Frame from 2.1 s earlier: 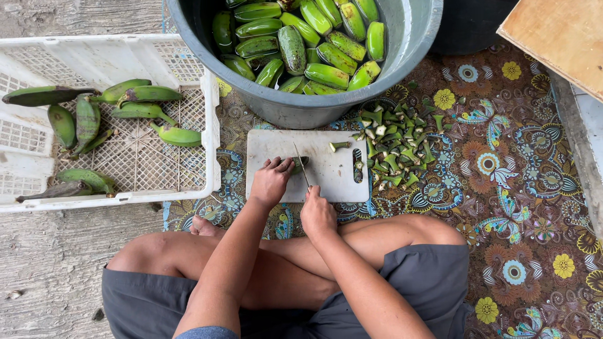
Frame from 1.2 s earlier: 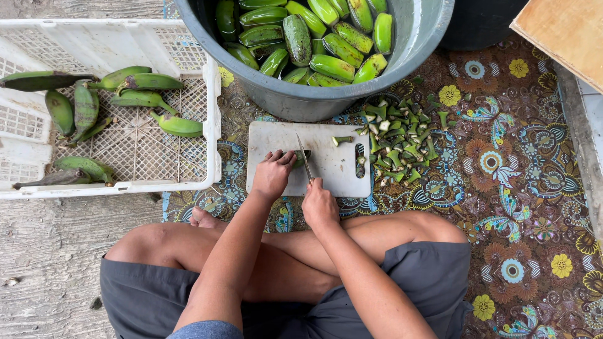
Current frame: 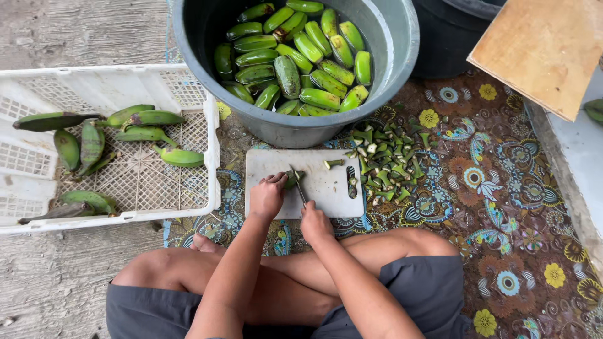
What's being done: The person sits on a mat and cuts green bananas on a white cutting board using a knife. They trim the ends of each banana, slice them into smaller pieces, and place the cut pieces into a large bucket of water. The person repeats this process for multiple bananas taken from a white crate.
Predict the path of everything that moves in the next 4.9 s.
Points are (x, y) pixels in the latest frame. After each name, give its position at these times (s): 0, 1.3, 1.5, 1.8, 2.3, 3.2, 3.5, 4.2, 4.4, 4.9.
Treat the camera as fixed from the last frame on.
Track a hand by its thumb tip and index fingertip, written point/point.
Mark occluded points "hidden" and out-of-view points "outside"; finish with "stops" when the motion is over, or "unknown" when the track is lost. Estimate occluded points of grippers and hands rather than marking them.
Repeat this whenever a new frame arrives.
knife with wooden handle: (301, 190) outside (384, 9) (361, 9) (356, 9) (325, 21) (328, 21) (340, 141) (309, 180) (305, 180)
green banana: (287, 180) (310, 117) (306, 93) (301, 81) (292, 88) stops
green banana: (182, 157) (182, 157) (182, 157) (182, 157) (182, 157) (166, 154) (161, 161) (297, 186) (286, 200) (281, 192)
left hand: (284, 190)/(286, 178) (345, 130)/(328, 89) (339, 102)/(322, 59) (333, 87)/(312, 38) (309, 66)/(285, 23) (196, 160)/(197, 153) (187, 164)/(181, 155) (282, 198)/(280, 203) (266, 203)/(278, 195) (270, 203)/(274, 190)
right hand: (304, 209)/(309, 209) (384, 34)/(394, 31) (360, 43)/(366, 48) (349, 47)/(355, 49) (346, 48)/(352, 53) (325, 61)/(336, 59) (327, 62)/(339, 61) (333, 158)/(339, 151) (318, 202)/(323, 197) (310, 197)/(313, 205)

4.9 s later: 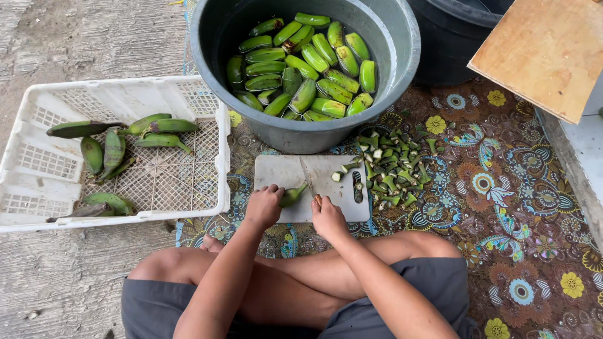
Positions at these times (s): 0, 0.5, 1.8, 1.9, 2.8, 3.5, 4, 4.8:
knife with wooden handle: (310, 185) (302, 193) (301, 195) (301, 194) (299, 191) (298, 189) (300, 195) (304, 199)
left hand: (277, 207)/(280, 195) (285, 198)/(290, 196) (282, 203)/(291, 193) (285, 198)/(291, 192) (288, 198)/(293, 191) (288, 196)/(292, 192) (288, 194)/(291, 191) (288, 195)/(290, 186)
right hand: (315, 201)/(318, 209) (308, 211)/(307, 215) (306, 215)/(308, 215) (306, 214)/(309, 213) (305, 212)/(309, 209) (303, 209)/(308, 209) (307, 215)/(308, 218) (312, 217)/(314, 220)

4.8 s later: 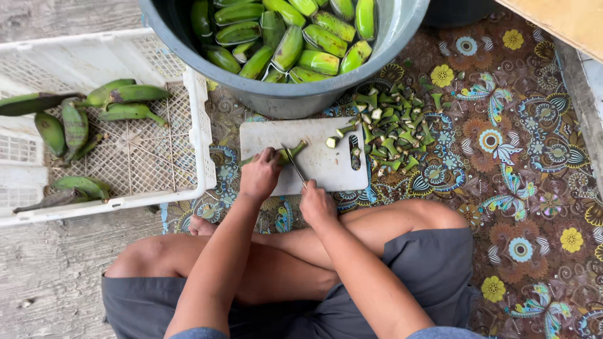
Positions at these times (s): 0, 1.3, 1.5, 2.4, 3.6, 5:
knife with wooden handle: (297, 169) (294, 162) (294, 164) (291, 163) (295, 169) outside
green banana: (273, 157) (280, 159) (278, 158) (278, 160) (278, 156) (248, 18)
left hand: (279, 165)/(281, 154) (282, 166)/(285, 165) (283, 165)/(286, 165) (283, 165)/(285, 165) (280, 164)/(285, 158) (256, 33)/(247, 6)
right hand: (307, 187)/(309, 190) (302, 182)/(302, 187) (300, 184)/(302, 188) (296, 183)/(299, 187) (301, 189)/(306, 193) outside

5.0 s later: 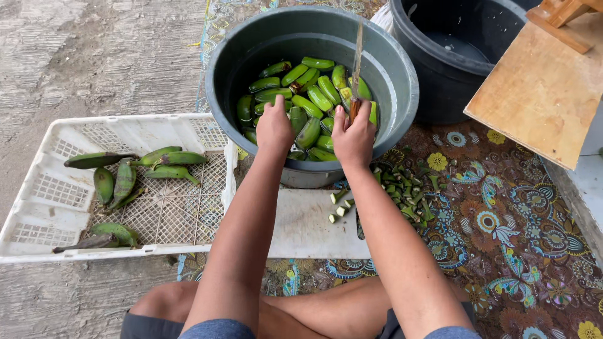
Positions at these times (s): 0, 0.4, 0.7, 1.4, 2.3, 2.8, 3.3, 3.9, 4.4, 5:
knife with wooden handle: (356, 75) (355, 75) (348, 75) (341, 77) (297, 131) (302, 88) (301, 136) (325, 114) (337, 238) (383, 208)
green banana: (281, 115) (280, 122) (279, 127) (278, 137) stops
green banana: (170, 172) (170, 172) (170, 172) (170, 172) (175, 173) (172, 173) (157, 173) (296, 235) (287, 217) (291, 199)
left hand: (285, 125)/(281, 107) (292, 139)/(283, 128) (281, 120)/(278, 112) (247, 98)/(251, 83) (177, 193)/(173, 171) (179, 183)/(186, 173) (166, 177)/(162, 174) (285, 247)/(294, 241) (272, 210)/(268, 202) (297, 210)/(291, 183)
right hand: (342, 107)/(355, 103) (342, 109)/(352, 106) (337, 111)/(347, 110) (334, 112)/(343, 109) (308, 133)/(319, 148) (307, 108)/(324, 121) (312, 133)/(326, 151) (336, 137)/(340, 139) (349, 248)/(352, 259) (384, 225)/(379, 238)

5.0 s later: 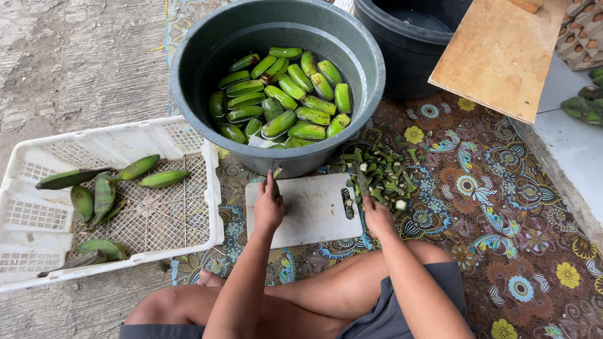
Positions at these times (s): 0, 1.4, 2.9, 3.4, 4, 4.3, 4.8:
knife with wooden handle: (363, 186) (299, 212) (293, 216) stops
green banana: (272, 189) (274, 209) stops
left hand: (280, 200)/(270, 173) (279, 214)/(279, 206) (282, 218)/(283, 212) stops
right hand: (365, 202)/(363, 216) (304, 229)/(305, 233) (295, 235)/(299, 240) stops

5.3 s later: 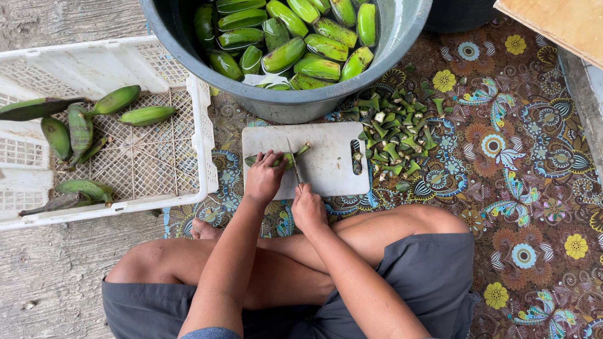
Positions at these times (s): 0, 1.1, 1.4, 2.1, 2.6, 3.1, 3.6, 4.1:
knife with wooden handle: (296, 167) (296, 173) (331, 158) (297, 165) (293, 170) (292, 168) (291, 165) (293, 174)
left hand: (283, 170)/(287, 160) (282, 168)/(284, 158) (273, 156)/(244, 148) (280, 173)/(275, 155) (281, 173)/(284, 164) (280, 173)/(283, 161) stops
right hand: (298, 189)/(302, 194) (300, 191)/(306, 198) (325, 174)/(328, 183) (301, 187)/(303, 192) (297, 193)/(301, 195) (298, 192)/(301, 191) (294, 185)/(298, 189) (298, 193)/(305, 197)

